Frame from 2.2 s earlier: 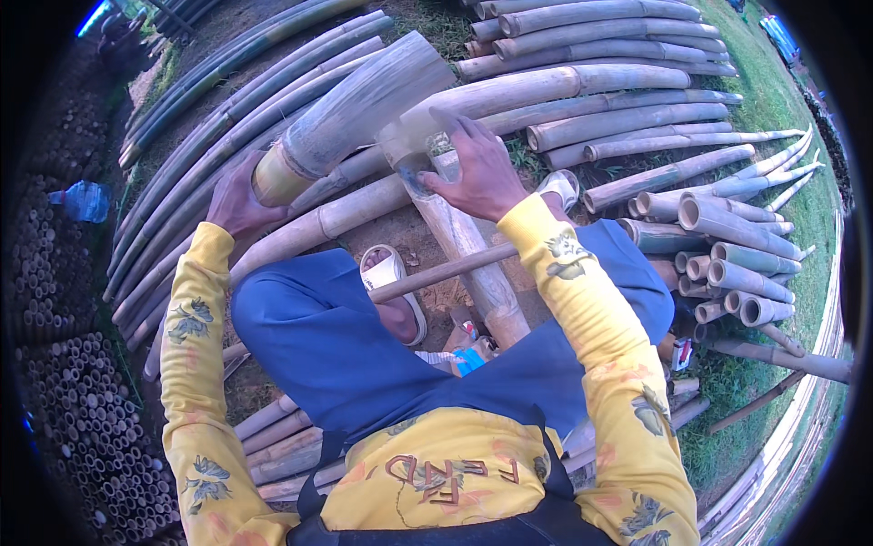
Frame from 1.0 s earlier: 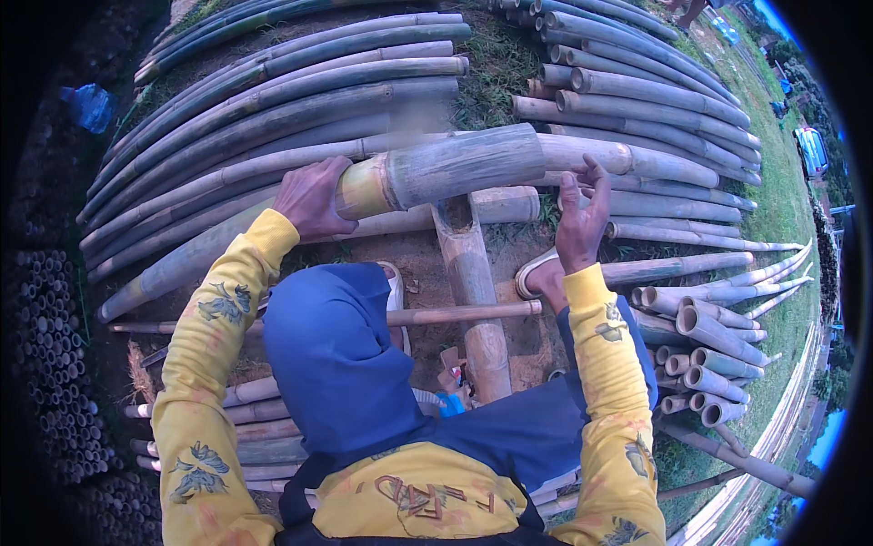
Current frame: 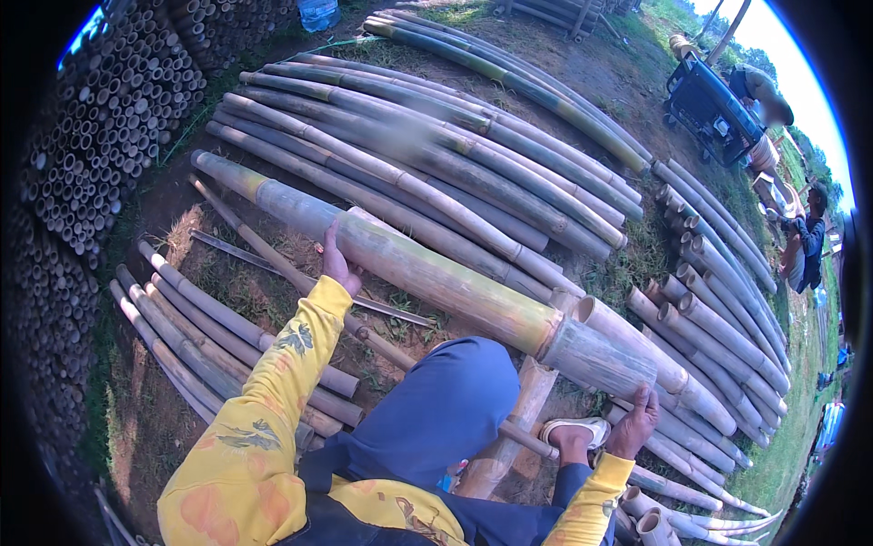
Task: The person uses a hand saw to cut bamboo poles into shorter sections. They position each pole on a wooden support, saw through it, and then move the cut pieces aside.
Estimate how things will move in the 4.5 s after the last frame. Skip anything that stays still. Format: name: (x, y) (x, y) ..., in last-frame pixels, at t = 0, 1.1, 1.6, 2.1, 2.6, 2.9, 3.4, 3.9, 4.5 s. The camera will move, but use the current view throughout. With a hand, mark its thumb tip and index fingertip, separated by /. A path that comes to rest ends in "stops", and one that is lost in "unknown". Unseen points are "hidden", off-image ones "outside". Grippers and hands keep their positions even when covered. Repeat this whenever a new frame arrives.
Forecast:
thick bamboo pole with yellow-green band: (416, 270) (520, 122) (516, 87) stops
pale thick cut bamboo section: (657, 362) (657, 362) (657, 362) (657, 362) (657, 362) (657, 362) (657, 362) (657, 362) (673, 376)
thin bamboo sliver: hidden hidden hidden hidden hidden (533, 352) outside outside hidden
left hand: (331, 221)/(349, 221) (416, 216)/(402, 168) (473, 261)/(480, 255) (547, 273)/(544, 255) (556, 318)/(541, 300) (597, 340)/(574, 339) outside (599, 518)/(621, 510) (592, 343)/(612, 313)
right hand: (648, 386)/(637, 381) (658, 194)/(651, 204) (681, 322)/(680, 324) (602, 460)/(604, 451) (590, 464)/(601, 452) (580, 530)/(592, 520) outside outside outside

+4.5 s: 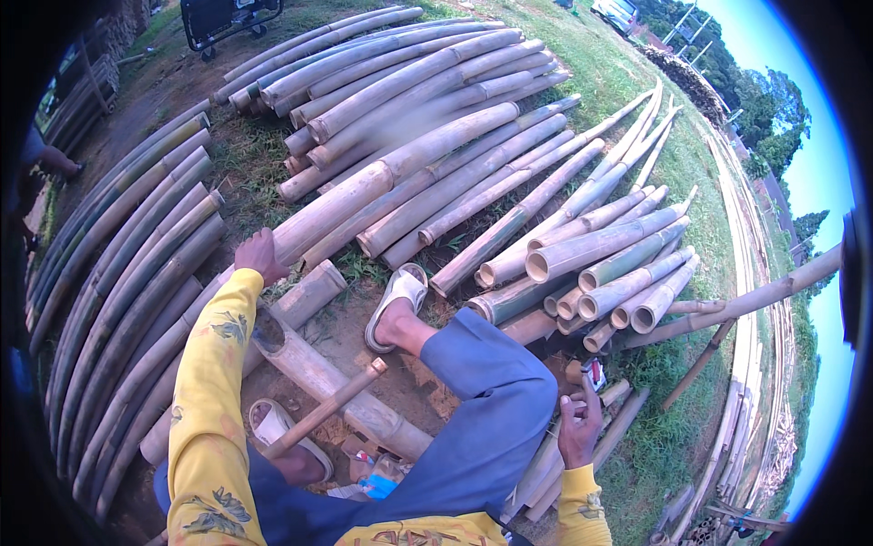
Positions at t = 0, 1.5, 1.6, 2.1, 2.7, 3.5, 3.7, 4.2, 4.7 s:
pale thick cut bamboo section: (382, 173) outside outside outside outside hidden hidden hidden hidden
long slender tapered bamboo pole: (529, 171) (529, 171) (529, 171) (529, 171) (529, 171) (529, 171) (529, 171) (507, 173) (518, 166)
left hand: (289, 273)/(268, 239) outside outside outside (267, 530)/(252, 536) (225, 510)/(224, 490) (217, 503)/(177, 473) (134, 446)/(160, 429) (146, 447)/(165, 437)

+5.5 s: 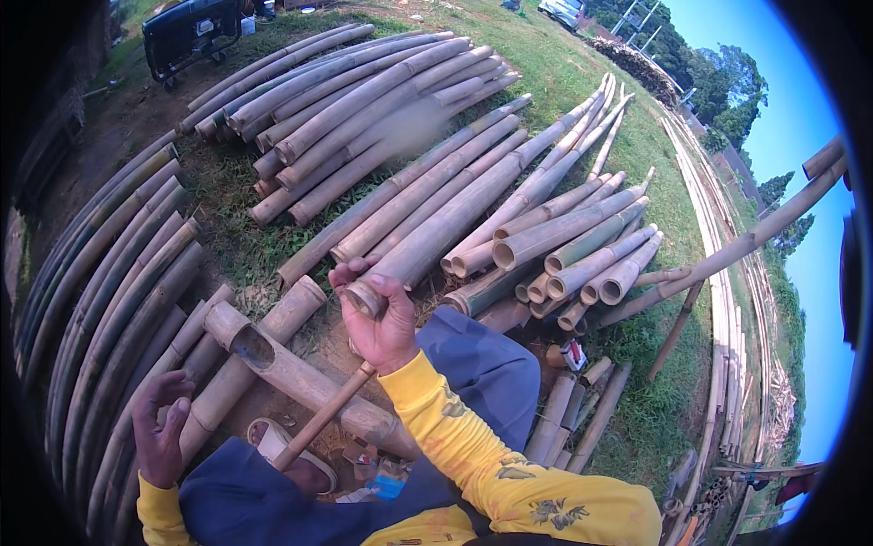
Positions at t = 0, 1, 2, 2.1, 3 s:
long slender tapered bamboo pole: (491, 184) (337, 199) (270, 333) (266, 334) (206, 406)
left hand: (186, 401)/(180, 375) (169, 379)/(155, 346) (149, 426)/(137, 406) (207, 386)/(189, 366) (165, 484)/(150, 467)
right hand: (375, 281)/(371, 260) (364, 387)/(358, 364) (384, 386)/(373, 361) (379, 393)/(358, 366) (356, 390)/(335, 380)

